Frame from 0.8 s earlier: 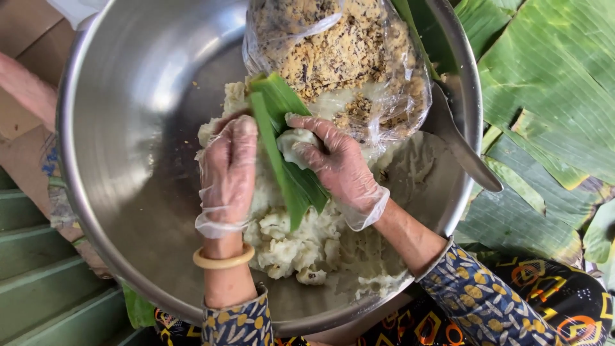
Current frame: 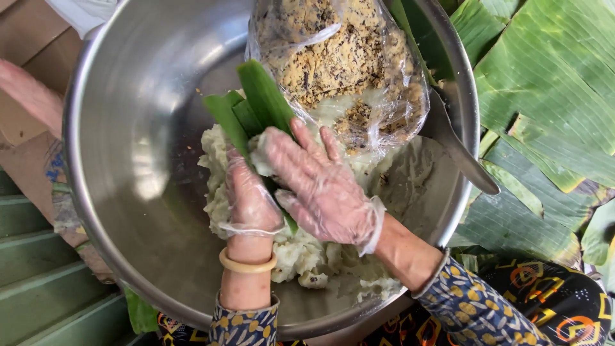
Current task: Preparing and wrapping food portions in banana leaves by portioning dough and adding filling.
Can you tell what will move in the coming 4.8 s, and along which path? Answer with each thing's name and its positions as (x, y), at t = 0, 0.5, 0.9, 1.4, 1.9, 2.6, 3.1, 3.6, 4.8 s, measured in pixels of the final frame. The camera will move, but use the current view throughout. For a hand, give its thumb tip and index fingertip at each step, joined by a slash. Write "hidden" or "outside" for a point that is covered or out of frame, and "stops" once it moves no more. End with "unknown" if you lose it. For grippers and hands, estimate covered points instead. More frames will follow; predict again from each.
green banana leaf wrapper: (261, 130) (273, 131) (287, 142) (290, 166) (263, 158) (261, 174) (290, 188) (323, 211) (414, 218)
small white dough portion: (263, 154) (273, 162) (291, 176) hidden hidden hidden hidden hidden hidden
black-handled scissors: hidden hidden hidden hidden hidden (614, 301) (614, 301) outside outside
left hand: (237, 134)/(265, 114) (241, 140)/(276, 126) (267, 125)/(285, 107) (287, 136)/(292, 124) (241, 115)/(273, 130) (223, 130)/(231, 152) (285, 144)/(279, 143) (346, 177)/(351, 192) (402, 151)/(415, 170)
right hand: (283, 196)/(262, 148) (287, 174)/(269, 140) (299, 167)/(326, 118) (312, 182)/(288, 172) (283, 187)/(284, 159) (326, 200)/(321, 188) (592, 332)/(612, 314) outside outside

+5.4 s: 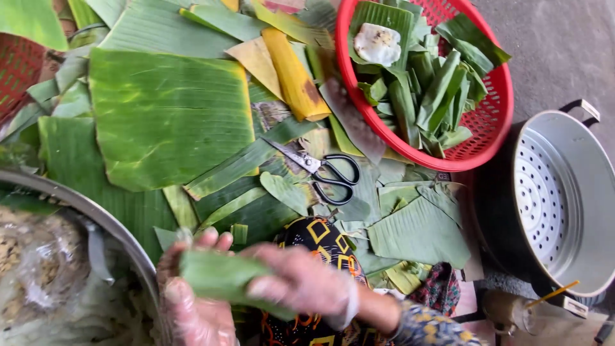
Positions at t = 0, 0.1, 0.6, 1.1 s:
green banana leaf wrapper: (233, 280) (298, 217) (435, 129) (435, 129)
left hand: (174, 292)/(179, 245) (174, 290)/(174, 237) (246, 294)/(254, 274) (223, 294)/(242, 275)
right hand: (261, 283)/(244, 259) (329, 214)/(310, 210) (429, 241)/(419, 236) (520, 335)/(511, 339)

